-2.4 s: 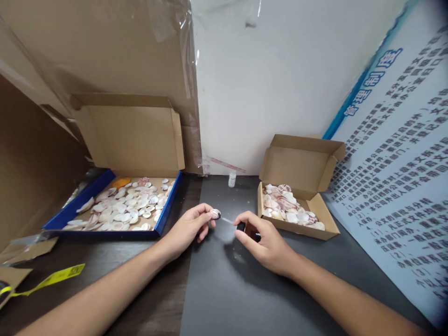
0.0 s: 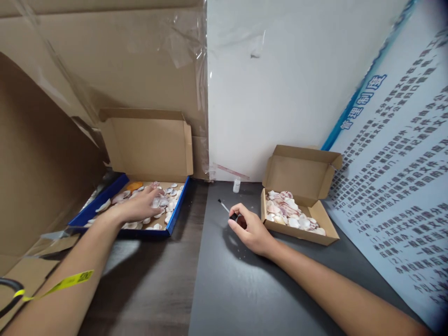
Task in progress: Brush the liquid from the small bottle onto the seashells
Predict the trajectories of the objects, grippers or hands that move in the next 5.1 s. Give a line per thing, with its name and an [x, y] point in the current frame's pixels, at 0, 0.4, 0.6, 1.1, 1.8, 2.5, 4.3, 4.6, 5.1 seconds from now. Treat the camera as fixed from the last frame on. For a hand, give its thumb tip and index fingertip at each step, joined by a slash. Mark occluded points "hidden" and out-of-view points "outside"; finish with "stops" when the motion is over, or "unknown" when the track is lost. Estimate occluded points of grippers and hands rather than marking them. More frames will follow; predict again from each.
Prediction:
black cap with applicator brush: [232, 214] [235, 216] [235, 216] [235, 220] [236, 220] [236, 219] [234, 221] [235, 221] [248, 195]
right hand: [231, 222]/[231, 218] [233, 223]/[234, 220] [234, 224]/[234, 221] [235, 227]/[235, 225] [235, 228]/[235, 225] [235, 226]/[235, 224] [235, 229]/[234, 226] [235, 228]/[234, 225] [247, 201]/[244, 199]

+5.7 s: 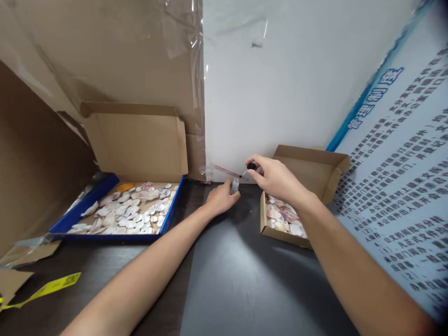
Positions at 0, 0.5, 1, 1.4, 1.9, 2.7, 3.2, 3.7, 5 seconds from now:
left hand: [237, 194]/[235, 187] [242, 193]/[238, 194] [246, 195]/[239, 196] [244, 194]/[239, 195] [245, 193]/[240, 194] [239, 192]/[238, 194] [244, 195]/[241, 194] stops
right hand: [251, 172]/[246, 167] [253, 170]/[246, 165] [251, 172]/[245, 169] [249, 174]/[246, 176] [250, 175]/[250, 173] [254, 179]/[252, 176] [255, 178]/[253, 176] [255, 178]/[253, 176] [252, 176]/[248, 173]

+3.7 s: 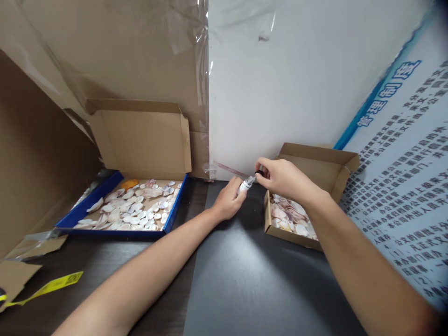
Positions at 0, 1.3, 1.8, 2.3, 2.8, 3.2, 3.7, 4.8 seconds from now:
right hand: [260, 176]/[258, 174] [256, 174]/[252, 171] [258, 175]/[250, 169] [257, 173]/[253, 170] [259, 175]/[252, 170] [258, 173]/[248, 168] [256, 171]/[253, 171] [260, 167]/[256, 166]

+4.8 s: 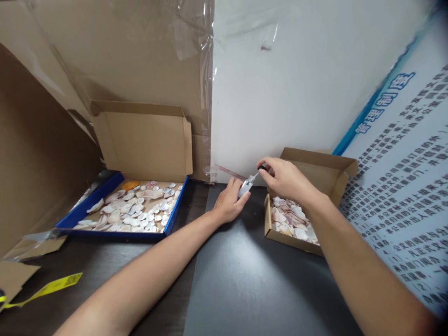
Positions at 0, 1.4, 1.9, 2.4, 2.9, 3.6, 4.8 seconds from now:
black cap with applicator brush: [262, 169] [273, 164] [266, 205] [262, 216] [261, 217] [263, 220] [252, 229]
small clear bottle: [246, 188] [236, 189] stops
left hand: [249, 193]/[246, 191] [227, 199]/[230, 192] [183, 204]/[189, 203] [158, 206]/[163, 206] [159, 201]/[167, 198] [240, 226]/[234, 226] [241, 237]/[232, 237]
right hand: [261, 171]/[257, 170] [274, 170]/[273, 165] [266, 209]/[264, 204] [264, 219]/[260, 214] [261, 221]/[258, 218] [264, 222]/[261, 218] [253, 234]/[249, 227]

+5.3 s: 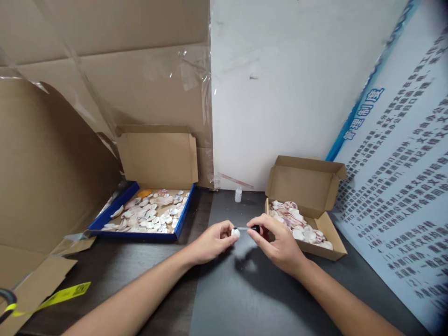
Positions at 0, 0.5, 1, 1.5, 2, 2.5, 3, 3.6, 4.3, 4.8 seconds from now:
right hand: [249, 231]/[247, 229] [250, 231]/[247, 228] [251, 232]/[247, 231] [251, 233]/[248, 232] [253, 230]/[249, 228] [250, 234]/[245, 230] [251, 234]/[247, 229] [251, 235]/[254, 230] [253, 234]/[257, 230] [251, 237]/[252, 232]

